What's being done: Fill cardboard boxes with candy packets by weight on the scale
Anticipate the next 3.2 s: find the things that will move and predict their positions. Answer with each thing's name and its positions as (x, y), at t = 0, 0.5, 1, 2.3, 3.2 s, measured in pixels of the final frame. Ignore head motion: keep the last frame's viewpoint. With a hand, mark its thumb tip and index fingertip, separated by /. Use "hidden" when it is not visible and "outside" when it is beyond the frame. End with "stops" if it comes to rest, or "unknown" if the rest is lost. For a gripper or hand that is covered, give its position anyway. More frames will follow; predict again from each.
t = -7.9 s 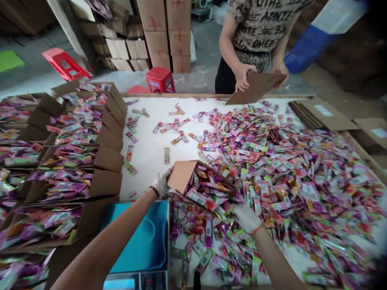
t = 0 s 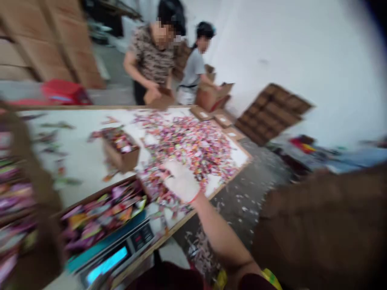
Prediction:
right hand: (160, 176)/(159, 173) (117, 204)/(114, 194) (125, 196)/(121, 197) (133, 191)/(123, 191) (128, 189)/(125, 190)

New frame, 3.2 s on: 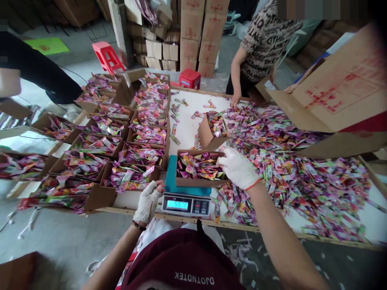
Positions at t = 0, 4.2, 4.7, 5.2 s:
open cardboard box of candy: (213, 130) (228, 155) (205, 174) (190, 173)
left hand: (164, 185)/(163, 183) (199, 138)/(202, 143) (169, 153)/(168, 157) (172, 157)/(168, 153)
right hand: (220, 164)/(215, 164) (247, 161)/(240, 152) (227, 177)/(217, 164) (218, 169)/(220, 151)

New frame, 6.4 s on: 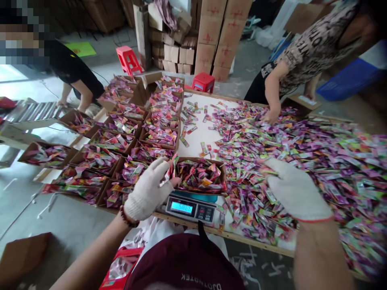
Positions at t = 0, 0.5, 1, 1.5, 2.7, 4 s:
pink and white candy packet: (167, 171) (159, 172) (164, 178) (163, 180) (165, 180) (166, 179)
left hand: (175, 176)/(174, 164) (161, 181)/(161, 172) (161, 183)/(160, 177) (158, 185)/(159, 179) (165, 187)/(168, 180) (162, 189)/(164, 184)
right hand: (261, 174)/(253, 163) (211, 177)/(211, 181) (214, 170)/(212, 169) (260, 171)/(255, 171) (212, 162)/(212, 153) (206, 169)/(201, 161)

